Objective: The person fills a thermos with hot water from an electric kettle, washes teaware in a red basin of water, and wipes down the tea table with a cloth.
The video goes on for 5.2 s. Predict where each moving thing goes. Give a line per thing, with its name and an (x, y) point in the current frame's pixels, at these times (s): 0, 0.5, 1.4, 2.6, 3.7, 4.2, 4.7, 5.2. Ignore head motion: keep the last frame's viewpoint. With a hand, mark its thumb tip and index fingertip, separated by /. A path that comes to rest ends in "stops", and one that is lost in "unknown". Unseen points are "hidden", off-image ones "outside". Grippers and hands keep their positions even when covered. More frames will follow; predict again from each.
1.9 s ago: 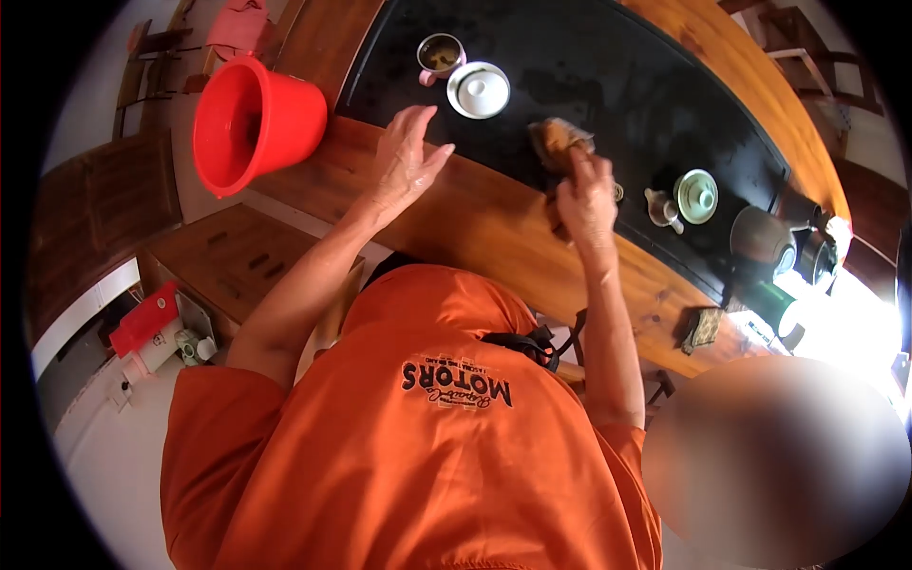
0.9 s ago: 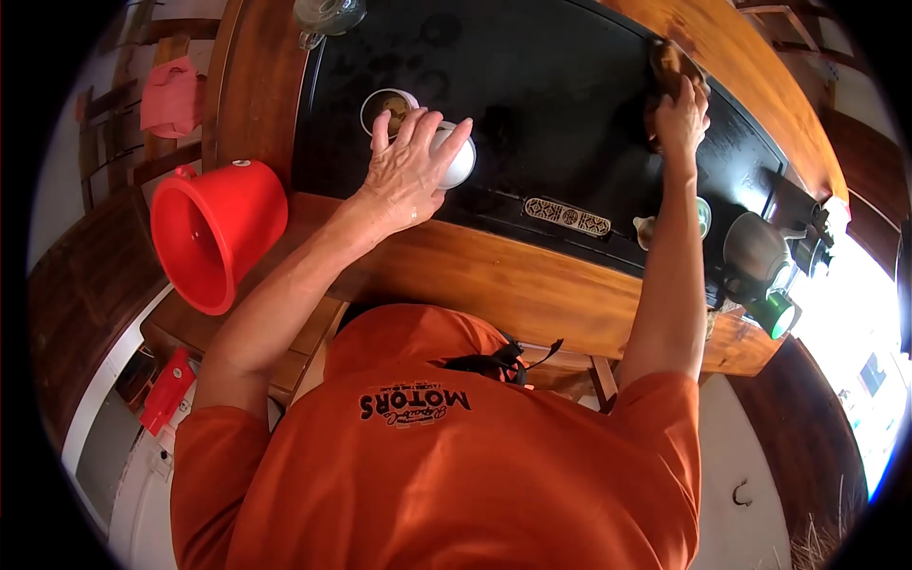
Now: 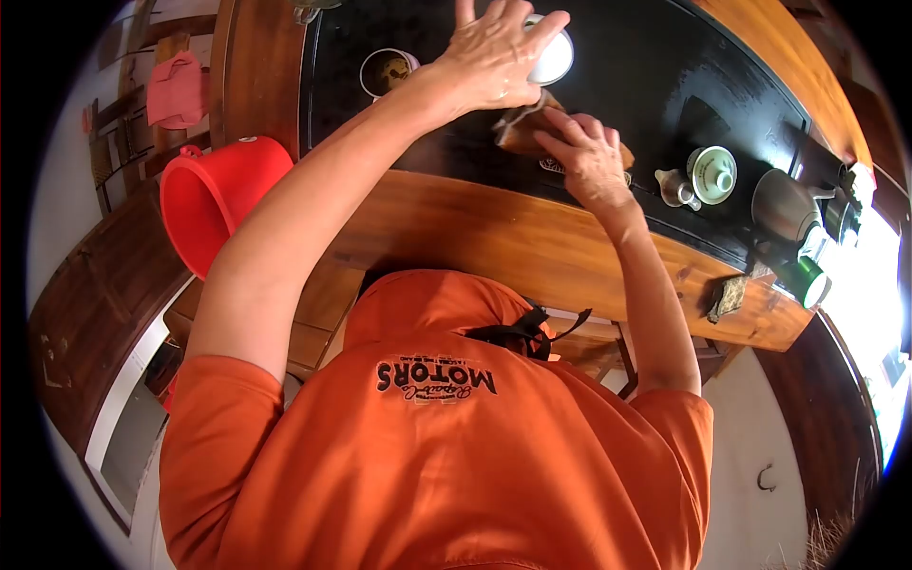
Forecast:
brown wiping cloth: (533, 128) (478, 138) (479, 138) (423, 104) (485, 151) (299, 137) (484, 155) (393, 154)
pink mug with tea: (388, 74) (388, 74) (391, 75) (321, 188) (301, 208) stops
left hand: (528, 73)/(557, 9) (546, 81)/(569, 15) (386, 101)/(383, 102) (305, 220)/(321, 219) (287, 236)/(306, 236) (287, 239)/(296, 249) (284, 235)/(294, 244) (288, 232)/(303, 236)
right hand: (569, 157)/(541, 135) (489, 171)/(462, 149) (506, 179)/(488, 144) (459, 128)/(423, 103) (516, 184)/(479, 154) (327, 137)/(302, 123) (505, 170)/(492, 136) (416, 189)/(392, 158)

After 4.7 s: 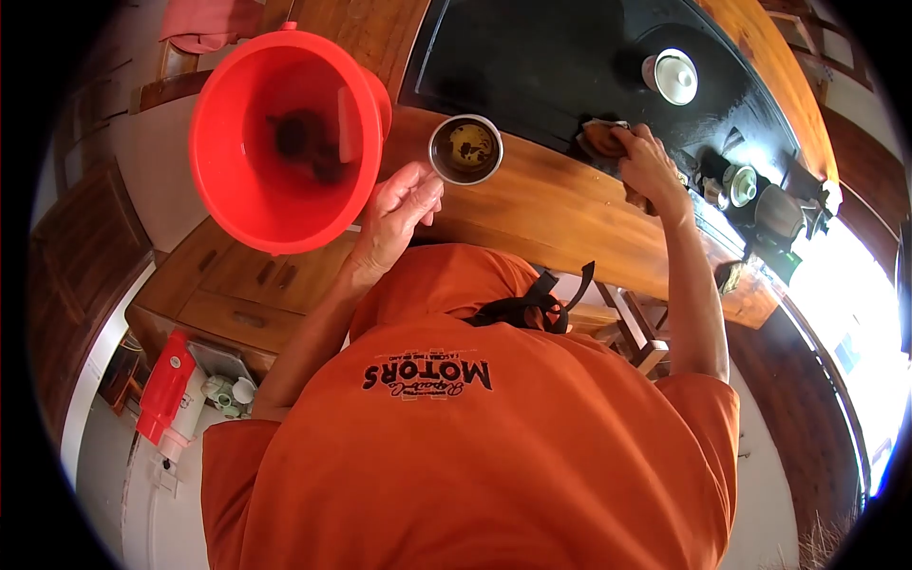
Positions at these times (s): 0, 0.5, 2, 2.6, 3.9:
brown wiping cloth: (607, 142) (536, 120) (690, 154) (638, 218) (467, 157)
pink mug with tea: (466, 150) (482, 146) (555, 54) stops
left hand: (437, 178)/(439, 193) (451, 175)/(458, 184) (504, 170)/(505, 164) (433, 238)/(436, 227) (209, 178)/(225, 153)
right hand: (630, 160)/(614, 128) (549, 160)/(538, 125) (684, 172)/(696, 151) (639, 250)/(647, 223) (454, 201)/(467, 168)

